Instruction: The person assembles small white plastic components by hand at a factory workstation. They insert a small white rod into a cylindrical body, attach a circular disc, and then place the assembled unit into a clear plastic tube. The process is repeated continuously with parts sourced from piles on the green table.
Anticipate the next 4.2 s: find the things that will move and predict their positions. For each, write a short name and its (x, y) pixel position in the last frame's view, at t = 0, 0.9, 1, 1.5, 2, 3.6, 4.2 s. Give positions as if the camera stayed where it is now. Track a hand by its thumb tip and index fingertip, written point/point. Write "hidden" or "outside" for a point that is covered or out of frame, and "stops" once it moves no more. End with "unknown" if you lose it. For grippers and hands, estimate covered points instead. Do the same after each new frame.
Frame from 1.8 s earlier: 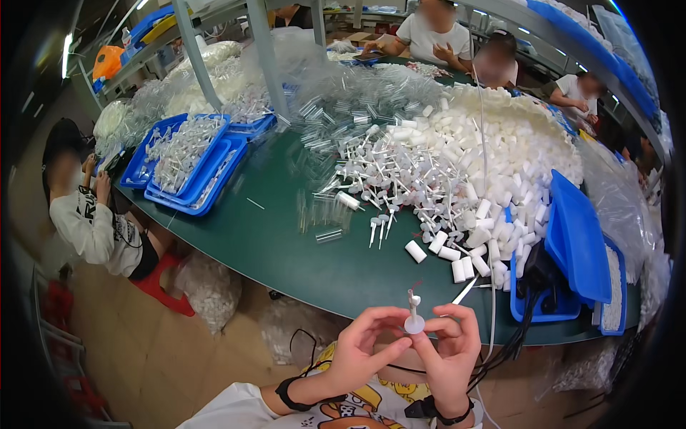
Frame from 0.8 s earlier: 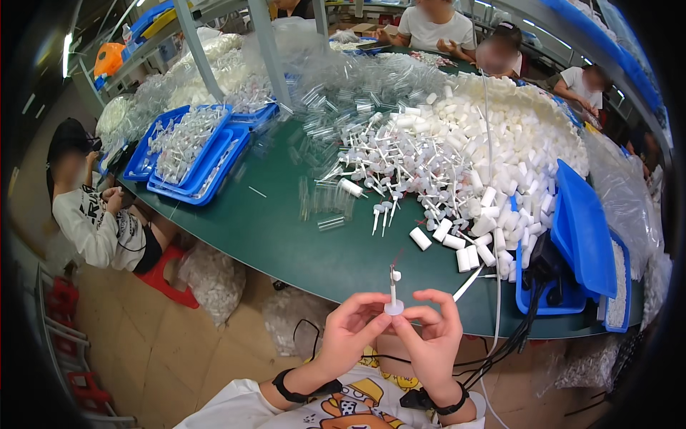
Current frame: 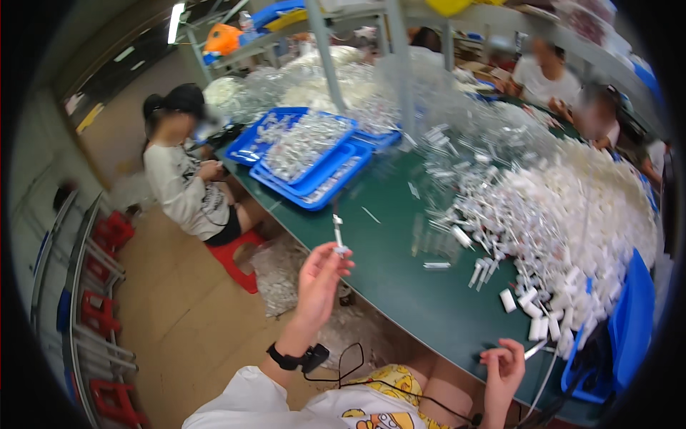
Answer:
translucent round disc: (342, 251) (224, 202) (224, 202) (228, 202) (231, 202) (545, 314) (522, 290)
thin white rod: (339, 237) (221, 196) (221, 196) (226, 196) (230, 195) (559, 308) (538, 283)
small white plug with red wires: (338, 220) (254, 198) (248, 196) (224, 189) (229, 188) (575, 302) (543, 281)
left hand: (334, 256)/(338, 245) (220, 205)/(221, 201) (220, 205)/(221, 201) (223, 206)/(225, 202) (227, 208)/(229, 203) (536, 310)/(546, 309) (537, 278)/(539, 288)
right hand: (492, 353)/(501, 342) (499, 357)/(503, 346) (498, 357)/(502, 346) (500, 358)/(503, 347) (501, 356)/(503, 348) (580, 299)/(573, 284) (549, 282)/(544, 276)

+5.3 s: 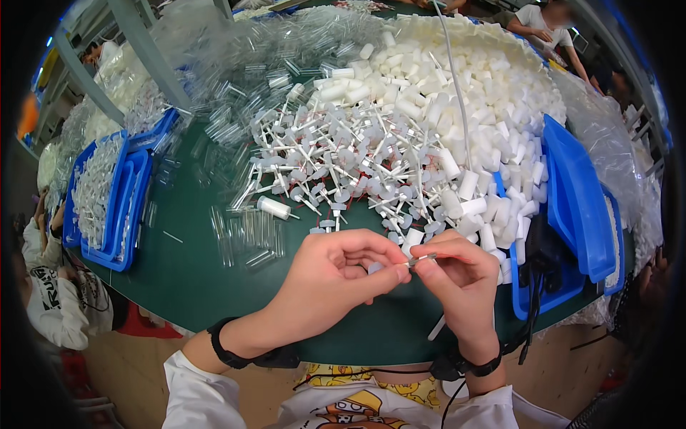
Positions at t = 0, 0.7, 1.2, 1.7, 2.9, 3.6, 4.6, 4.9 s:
translucent round disc: (375, 268) (384, 273) (390, 276) (390, 257) (394, 295) (398, 295) (400, 276) (397, 275)
thin white rod: (401, 265) (407, 263) (400, 253) (390, 243) (379, 256) (386, 258) (397, 253) (397, 243)
small white plug with red wires: (413, 262) (420, 254) (408, 239) (390, 226) (376, 222) (373, 198) (393, 224) (395, 221)
left hand: (399, 273)/(400, 263) (405, 267)/(396, 254) (395, 252)/(402, 252) (383, 234)/(394, 238) (360, 211)/(376, 212) (361, 210)/(378, 220) (388, 241)/(395, 240) (391, 243)/(402, 242)
right hand: (417, 269)/(416, 248) (416, 264)/(409, 249) (410, 260)/(410, 235) (393, 283)/(401, 247) (395, 302)/(401, 280) (395, 303)/(404, 281) (403, 279)/(409, 262) (399, 282)/(405, 263)

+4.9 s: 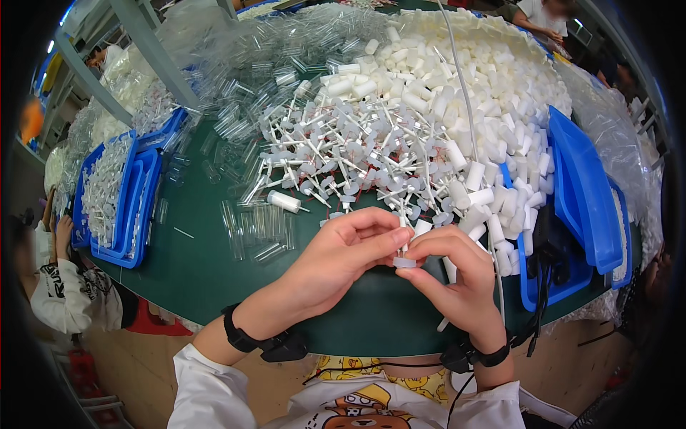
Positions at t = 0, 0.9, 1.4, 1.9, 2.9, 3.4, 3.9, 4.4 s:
translucent round disc: (404, 262) (402, 258) (396, 265) (374, 290) stops
thin white rod: (404, 233) (397, 223) (358, 201) (241, 270) (327, 316) (362, 348) (383, 368) (388, 369)
small white plug with red wires: (402, 211) hidden hidden (369, 224) (351, 225) (391, 288) (394, 357) (399, 363)
left hand: (399, 232)/(409, 232) (398, 234)/(405, 227) (356, 200)/(365, 195) (238, 276)/(248, 264) (321, 327)/(331, 319) (348, 366)/(365, 349) (367, 380)/(383, 366) (372, 380)/(388, 368)
right hand: (407, 271)/(412, 251) (404, 267)/(412, 249) (399, 272)/(405, 256) (388, 296)/(389, 282) (374, 227)/(369, 222) (403, 285)/(392, 268) (408, 356)/(397, 333) (411, 359)/(400, 341)

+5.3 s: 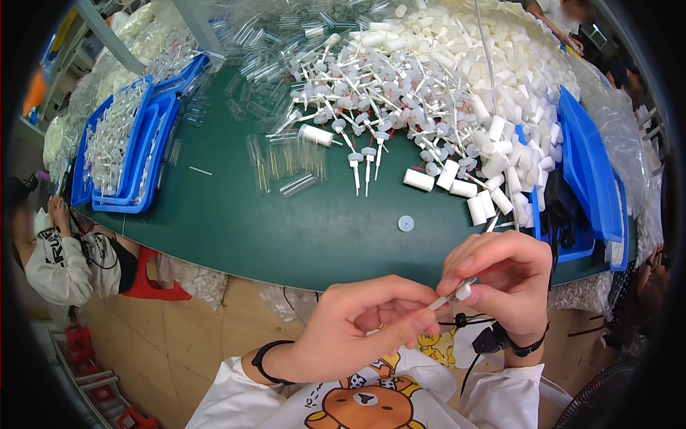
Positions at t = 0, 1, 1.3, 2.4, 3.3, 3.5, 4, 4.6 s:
thin white rod: (436, 305) (426, 306) (425, 318) (429, 294) (449, 316) (451, 314) (450, 312) (451, 306)
small white plug with red wires: (463, 291) (456, 307) (449, 327) (470, 285) (480, 300) (480, 299) (476, 300) (470, 294)
left hand: (421, 326)/(438, 301) (416, 317)/(433, 300) (415, 321)/(436, 308) (417, 293)/(434, 305) (434, 322)/(451, 332) (436, 321)/(455, 326) (435, 317)/(456, 316) (435, 302)/(448, 291)
right hand: (457, 303)/(460, 265) (452, 309)/(457, 287) (451, 325)/(454, 308) (461, 299)/(472, 269) (469, 308)/(479, 279) (472, 308)/(480, 281) (469, 307)/(478, 279) (461, 307)/(469, 278)

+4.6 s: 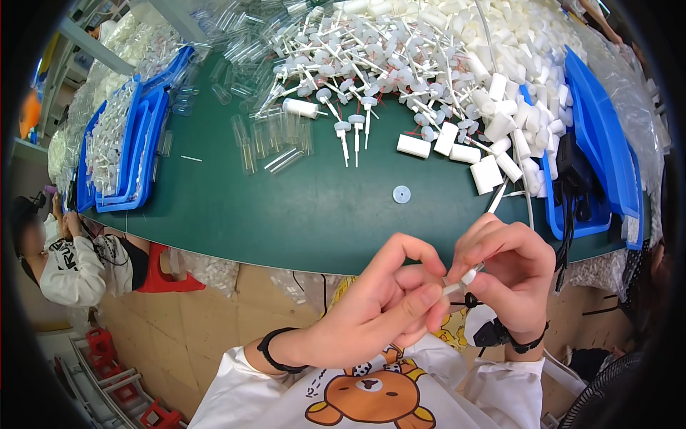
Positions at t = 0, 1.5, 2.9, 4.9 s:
thin white rod: (448, 290) (442, 292) (429, 313) hidden
left hand: (429, 285)/(446, 271) (430, 300)/(454, 264) (448, 337)/(441, 305) (444, 276)/(447, 258)
right hand: (461, 291)/(469, 256) (461, 293)/(477, 272) (456, 319)/(463, 294) (455, 271)/(470, 267)

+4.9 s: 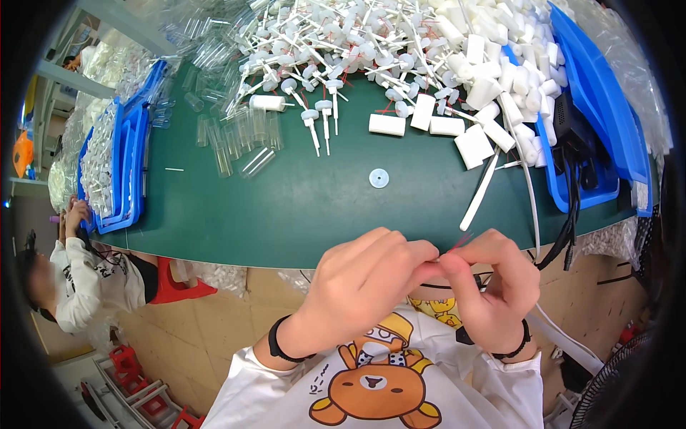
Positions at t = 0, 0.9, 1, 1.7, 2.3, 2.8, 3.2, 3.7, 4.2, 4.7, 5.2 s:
translucent round disc: (378, 178) (378, 178) (378, 178) (378, 178) (378, 178) (378, 178) (378, 178) (378, 178) (378, 178) (378, 179) (416, 204)
thin white rod: hidden (391, 282) (391, 282) (425, 291) (426, 274) (416, 271) (430, 279) (431, 272) (433, 278) (463, 259) (481, 240)
small white plug with red wires: (449, 254) (458, 239) (458, 240) (483, 258) (454, 272) (454, 267) (456, 276) (454, 272) (452, 272) (460, 233) (474, 236)
left hand: (430, 265)/(429, 246) (418, 267)/(415, 263) (417, 267)/(416, 263) (416, 294)/(420, 276) (415, 282)/(417, 263) (414, 275)/(422, 261) (410, 285)/(416, 272) (419, 281)/(425, 262) (428, 291)/(421, 271) (380, 199)/(373, 168) (396, 209)/(427, 190)
right hand: (442, 260)/(458, 255) (446, 253)/(439, 232) (446, 254)/(439, 233) (456, 273)/(464, 252) (440, 271)/(440, 255) (444, 273)/(440, 253) (436, 283)/(441, 260) (438, 280)/(443, 253) (441, 279)/(437, 259) (462, 235)/(452, 230) (472, 243)/(469, 224)

